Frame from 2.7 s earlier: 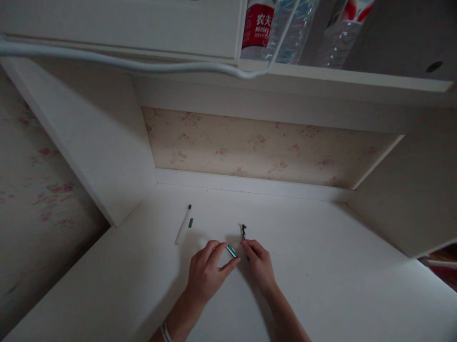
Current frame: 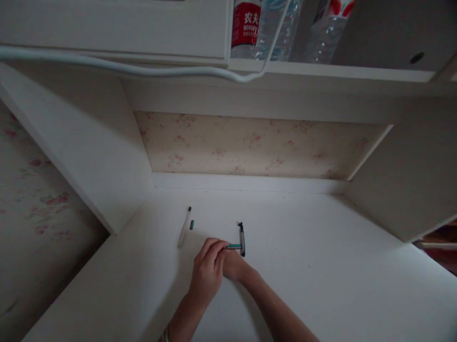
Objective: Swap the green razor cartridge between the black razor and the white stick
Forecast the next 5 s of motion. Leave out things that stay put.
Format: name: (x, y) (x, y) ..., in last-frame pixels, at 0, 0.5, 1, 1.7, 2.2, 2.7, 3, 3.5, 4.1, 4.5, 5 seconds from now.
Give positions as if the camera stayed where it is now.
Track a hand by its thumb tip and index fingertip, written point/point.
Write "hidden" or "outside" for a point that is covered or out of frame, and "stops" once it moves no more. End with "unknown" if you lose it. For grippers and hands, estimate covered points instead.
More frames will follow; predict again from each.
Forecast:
white toothbrush: (184, 227) (187, 220) (199, 221) (231, 260) (230, 260) (234, 255) (235, 255) (235, 255) (228, 259) (237, 254) (244, 253)
green razor cartridge: (233, 246) (229, 243) (223, 239) (223, 238) (223, 239) (223, 240) (224, 240) stops
left hand: (223, 248)/(229, 245) (219, 246)/(222, 241) (214, 244)/(216, 237) (213, 245)/(217, 239) (214, 245)/(218, 238) (215, 246)/(219, 240) (217, 245)/(220, 239) stops

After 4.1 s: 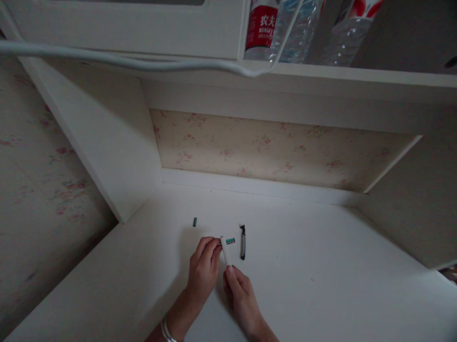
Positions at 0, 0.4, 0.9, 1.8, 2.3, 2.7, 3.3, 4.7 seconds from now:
white toothbrush: (227, 260) (236, 257) (243, 256) (256, 256) (255, 256) (255, 256) (236, 258) (231, 261)
green razor cartridge: (228, 241) (226, 241) (227, 241) (239, 252) (239, 254) (240, 254) (229, 245) (231, 242)
left hand: (217, 245)/(222, 242) (218, 246)/(222, 241) (218, 246)/(222, 241) (230, 254)/(235, 251) (232, 256)/(237, 250) (232, 256)/(237, 252) (223, 249)/(227, 244) (220, 247)/(224, 243)
right hand: (228, 267)/(227, 288) (236, 262)/(234, 282) unknown

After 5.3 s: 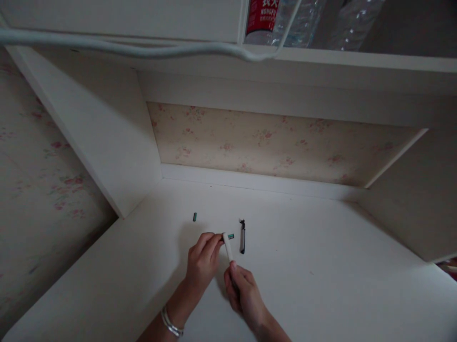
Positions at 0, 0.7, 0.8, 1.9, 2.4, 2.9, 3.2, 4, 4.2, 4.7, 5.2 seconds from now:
white toothbrush: (231, 256) (228, 258) (236, 250) (237, 250) (228, 257) (237, 250) (236, 251) (237, 250) (237, 250) (232, 252) (231, 253)
right hand: (234, 257)/(230, 282) (231, 259)/(228, 283) (236, 257)/(232, 280) (236, 257)/(234, 279) (232, 257)/(229, 282) (235, 257)/(233, 280) (234, 257)/(232, 278) (237, 254)/(233, 272) (237, 255)/(232, 273) (233, 256)/(230, 276) (233, 257)/(230, 277)

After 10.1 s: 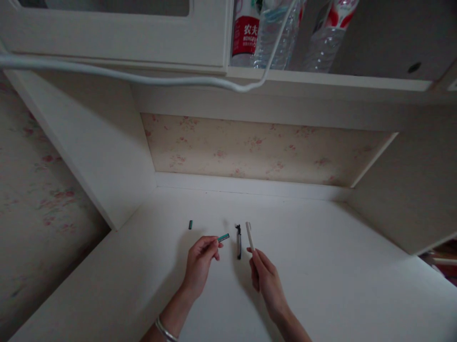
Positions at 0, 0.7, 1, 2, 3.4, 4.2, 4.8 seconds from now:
white toothbrush: (252, 245) (294, 243) (292, 242) (297, 253) stops
green razor cartridge: (224, 237) (227, 240) (229, 243) (237, 255) (312, 245) (306, 247) (307, 246)
left hand: (217, 242)/(218, 240) (221, 243)/(222, 242) (223, 244)/(224, 244) (234, 253)/(235, 254) (227, 244)/(229, 252) (221, 244)/(221, 251) (190, 227)/(195, 218)
right hand: (253, 251)/(246, 252) (299, 248)/(298, 253) (297, 245)/(300, 251) (242, 261)/(235, 251) (312, 246)/(314, 250) (307, 241)/(307, 250) (236, 237)/(240, 233)

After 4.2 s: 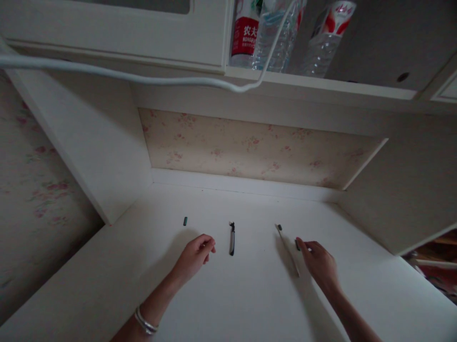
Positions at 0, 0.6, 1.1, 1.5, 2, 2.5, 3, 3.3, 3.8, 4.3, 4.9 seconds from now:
black razor handle: (232, 238) (233, 235) (234, 232) (233, 240) (230, 257) (227, 264) (226, 263) (225, 264) (225, 264) (226, 268) (228, 269)
green razor cartridge: (185, 220) (185, 220) (200, 225) (213, 232) (210, 237) (217, 241) (219, 242) (220, 242) (220, 242) (218, 247) (217, 249)
left hand: (214, 240)/(214, 247) (185, 224)/(190, 215) (200, 231)/(200, 214) (214, 235)/(209, 224) (203, 238)/(210, 230) (211, 243)/(215, 233) (213, 245)/(216, 233) (214, 246)/(217, 234) (215, 248)/(217, 234) (212, 255)/(216, 238) (212, 255)/(218, 241)
right hand: (298, 239)/(298, 249) (230, 234)/(234, 231) (236, 235)/(233, 236) (232, 242)/(234, 240) (231, 244)/(221, 250) (229, 248)/(221, 262) (226, 251)/(221, 265) (225, 251)/(220, 265) (224, 251)/(221, 266) (224, 253)/(222, 272) (225, 254)/(217, 270)

